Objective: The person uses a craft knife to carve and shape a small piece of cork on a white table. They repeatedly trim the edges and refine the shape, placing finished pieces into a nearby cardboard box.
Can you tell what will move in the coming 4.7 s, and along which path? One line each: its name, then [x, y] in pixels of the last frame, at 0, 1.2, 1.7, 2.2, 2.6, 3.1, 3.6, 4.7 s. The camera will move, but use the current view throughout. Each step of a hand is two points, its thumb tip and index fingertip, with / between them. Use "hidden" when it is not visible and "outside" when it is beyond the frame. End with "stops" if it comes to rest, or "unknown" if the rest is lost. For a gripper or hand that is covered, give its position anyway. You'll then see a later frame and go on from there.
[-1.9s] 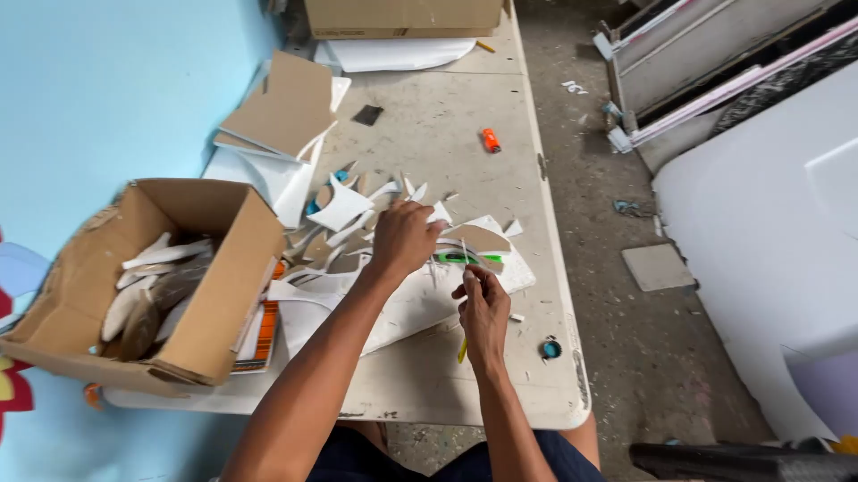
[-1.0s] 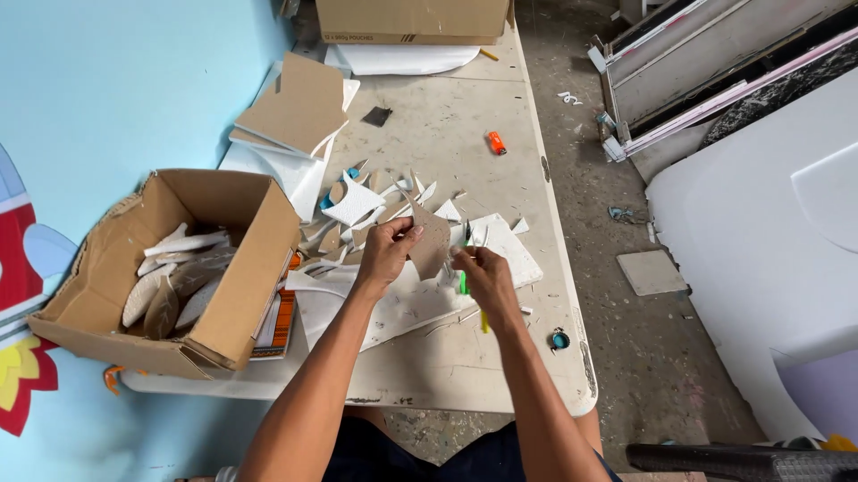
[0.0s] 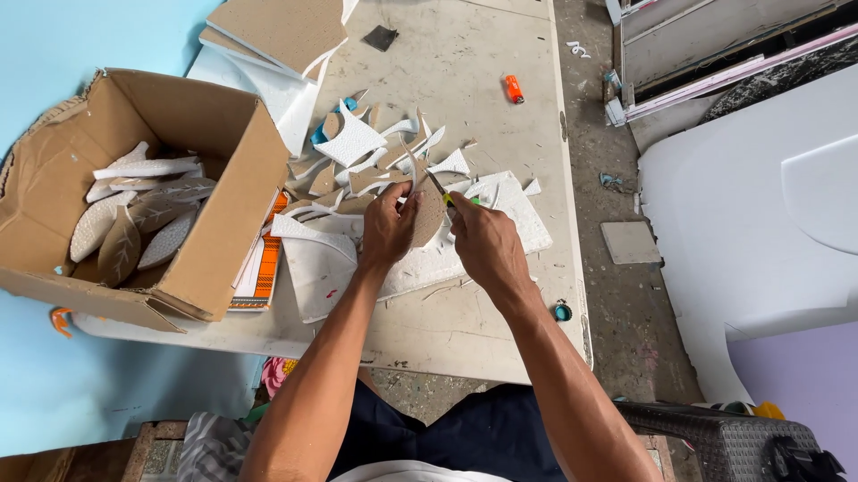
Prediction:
brown leaf-shaped cork piece: [425, 212] [425, 214] [421, 216] [418, 205] [422, 198] [419, 197] [416, 191] [385, 184]
yellow craft knife: [446, 198] [445, 203] [441, 208] [439, 213] [446, 209] [445, 221] [441, 237] [424, 254]
left hand: [418, 194]/[420, 195] [419, 194]/[418, 195] [423, 203]/[418, 196] [415, 200]/[408, 194] [421, 205]/[413, 201] [422, 205]/[411, 206] [419, 204]/[407, 205] [400, 189]/[389, 190]
right hand: [457, 216]/[450, 196] [461, 222]/[451, 220] [456, 224]/[450, 226] [448, 228]/[440, 221] [456, 224]/[448, 215] [451, 235]/[446, 231] [443, 253]/[440, 248] [423, 270]/[422, 261]

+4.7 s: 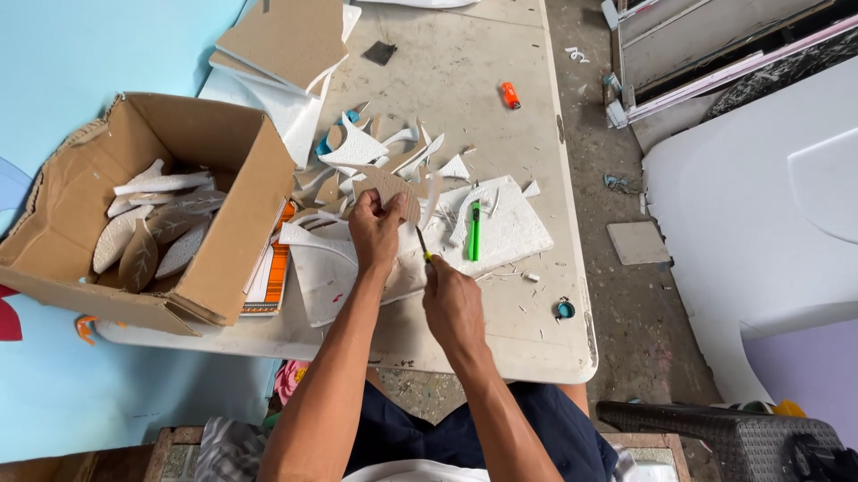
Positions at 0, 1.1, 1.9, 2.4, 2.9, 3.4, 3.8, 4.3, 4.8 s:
brown leaf-shaped cork piece: [387, 190] [423, 213] [417, 215] [416, 214] [413, 210] [408, 203] [408, 191] stops
yellow craft knife: [426, 256] [466, 178] [431, 187] [429, 198] [424, 203] [421, 210] [422, 194] [428, 215] [430, 213]
left hand: [402, 194]/[391, 196] [422, 200]/[419, 191] [417, 201]/[414, 194] [413, 200]/[410, 195] stops
right hand: [426, 270]/[426, 263] [468, 194]/[470, 181] [435, 202]/[434, 186] [434, 211]/[431, 202] [431, 217]/[430, 212] [427, 224]/[426, 219] [432, 201]/[427, 191] [435, 229]/[432, 221] [436, 228]/[435, 218]

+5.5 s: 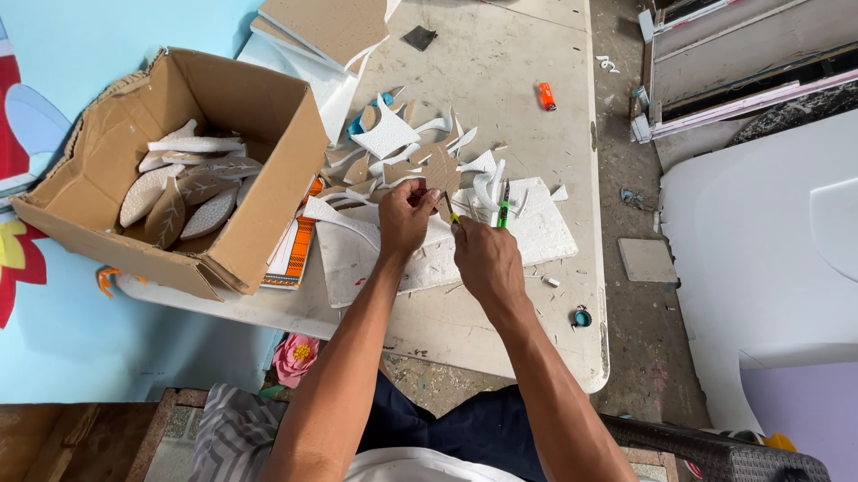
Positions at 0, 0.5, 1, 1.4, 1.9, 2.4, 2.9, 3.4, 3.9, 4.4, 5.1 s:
brown leaf-shaped cork piece: [441, 173] [446, 171] [446, 171] [445, 172] [443, 173] [420, 164] [405, 173] [407, 176] [412, 174] [440, 200] [455, 220]
yellow craft knife: [453, 217] [464, 206] [456, 210] [456, 217] [454, 223] [462, 242] [456, 218] [449, 217] [459, 205] [480, 207] [487, 197]
left hand: [438, 192]/[432, 190] [445, 194]/[439, 190] [439, 195]/[438, 194] [440, 195]/[438, 195] [438, 193]/[436, 193] [426, 183]/[423, 182] [426, 183]/[417, 185] [431, 184]/[421, 185] [434, 185]/[410, 171] [435, 189]/[437, 181] [458, 207]/[459, 199]
right hand: [460, 232]/[458, 227] [466, 217]/[465, 210] [463, 222]/[458, 218] [465, 228]/[460, 231] [463, 241]/[462, 248] [466, 260]/[465, 256] [451, 239]/[457, 219] [443, 236]/[452, 216] [448, 228]/[453, 209] [482, 212]/[473, 208] [465, 195]/[463, 193]

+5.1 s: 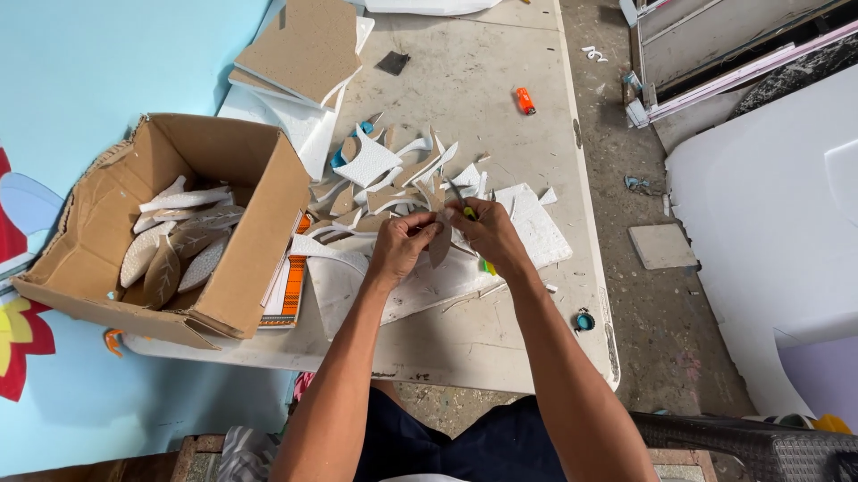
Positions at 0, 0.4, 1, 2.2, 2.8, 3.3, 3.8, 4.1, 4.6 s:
brown leaf-shaped cork piece: [440, 238] [432, 226] [431, 228] [428, 228] [420, 216] [422, 216] [416, 209] stops
yellow craft knife: [468, 212] [456, 221] [444, 219] [439, 224] [435, 236] [439, 224] [422, 212] stops
left hand: [441, 225]/[442, 216] [432, 215]/[424, 208] [433, 216]/[424, 206] [430, 214]/[422, 203] [415, 208]/[410, 201] [416, 208]/[410, 202] [420, 208]/[414, 203] stops
right hand: [445, 213]/[444, 211] [458, 227]/[455, 223] [446, 223]/[443, 224] [443, 231]/[444, 235] [439, 245]/[440, 251] [441, 228]/[437, 229] [422, 217]/[430, 224] [420, 216]/[429, 225] [422, 223]/[429, 228]

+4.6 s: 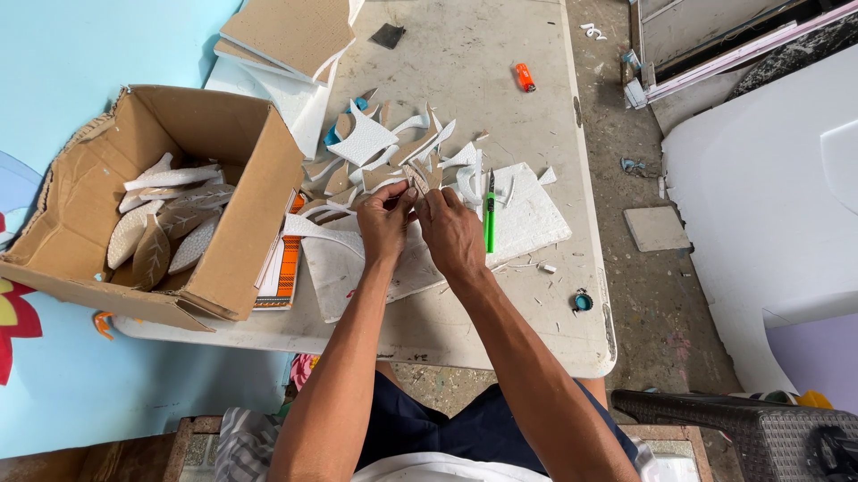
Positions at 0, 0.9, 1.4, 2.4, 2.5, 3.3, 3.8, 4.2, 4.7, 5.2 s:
brown leaf-shaped cork piece: [416, 186] [417, 187] [417, 192] [421, 202] [423, 206] [423, 209] stops
yellow craft knife: [421, 194] [421, 206] [422, 213] [443, 208] [440, 205] stops
right hand: [421, 201]/[428, 207] [424, 207]/[430, 217] [428, 216]/[433, 225] [448, 224]/[444, 222] [445, 216]/[441, 213] [436, 219]/[433, 219] [439, 214]/[436, 215] [433, 209]/[428, 211] [442, 216]/[437, 214] [441, 215]/[437, 213]

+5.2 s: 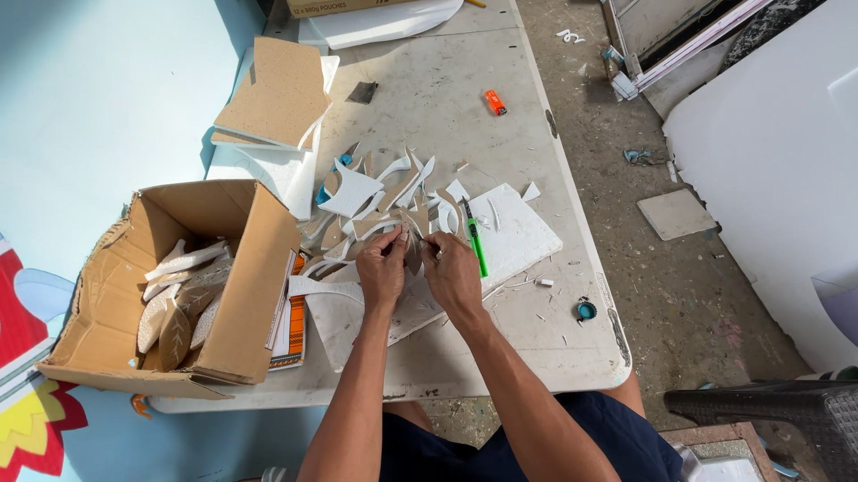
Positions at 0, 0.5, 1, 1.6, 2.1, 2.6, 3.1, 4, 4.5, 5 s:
yellow craft knife: [422, 241] [419, 240] [420, 242] [463, 212] [451, 239] [435, 254] [433, 252] [430, 253] [432, 261] [424, 255]
left hand: [405, 237]/[399, 227] [406, 237]/[403, 227] [406, 241]/[405, 232] [414, 241]/[418, 233] [403, 238]/[395, 224] [413, 236]/[410, 222] [412, 236]/[408, 225] [411, 235]/[407, 224] [408, 235]/[404, 225] [407, 237]/[400, 227]
right hand: [428, 250]/[424, 248] [425, 247]/[421, 247] [420, 245]/[416, 244] [443, 212]/[447, 212] [446, 239]/[442, 241] [439, 261]/[434, 263] [439, 258]/[434, 264] [436, 259]/[437, 266] [439, 269]/[438, 275] [429, 261]/[437, 273]

